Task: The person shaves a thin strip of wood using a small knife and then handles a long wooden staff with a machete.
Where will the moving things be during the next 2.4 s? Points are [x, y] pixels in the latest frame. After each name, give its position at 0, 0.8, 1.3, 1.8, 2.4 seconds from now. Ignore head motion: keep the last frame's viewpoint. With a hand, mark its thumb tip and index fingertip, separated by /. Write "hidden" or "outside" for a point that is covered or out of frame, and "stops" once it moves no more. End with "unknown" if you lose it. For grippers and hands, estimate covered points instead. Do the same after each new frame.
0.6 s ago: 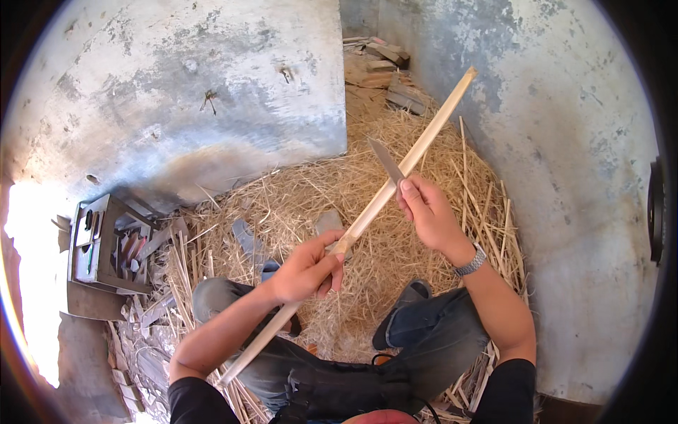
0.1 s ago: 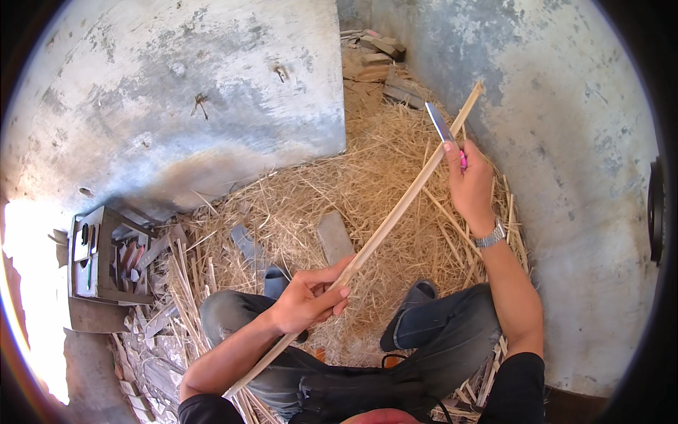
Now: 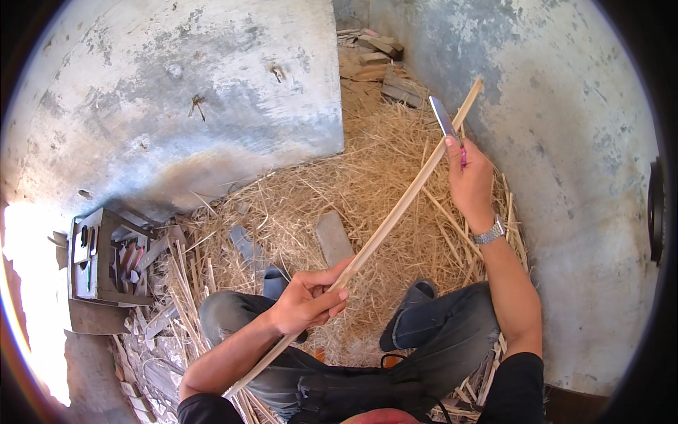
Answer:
long thin bamboo strip: [369, 248] [356, 246] [353, 239] [361, 236] [367, 234]
small knife with pink handle: [449, 134] [382, 201] [368, 215] [377, 200] [376, 229]
left hand: [345, 293]/[356, 259] [350, 275]/[355, 239] [348, 272]/[354, 233] [352, 268]/[361, 237] [357, 273]/[356, 238]
right hand: [449, 139]/[454, 157] [385, 210]/[396, 226] [378, 213]/[379, 224] [374, 223]/[381, 232] [363, 243]/[370, 246]

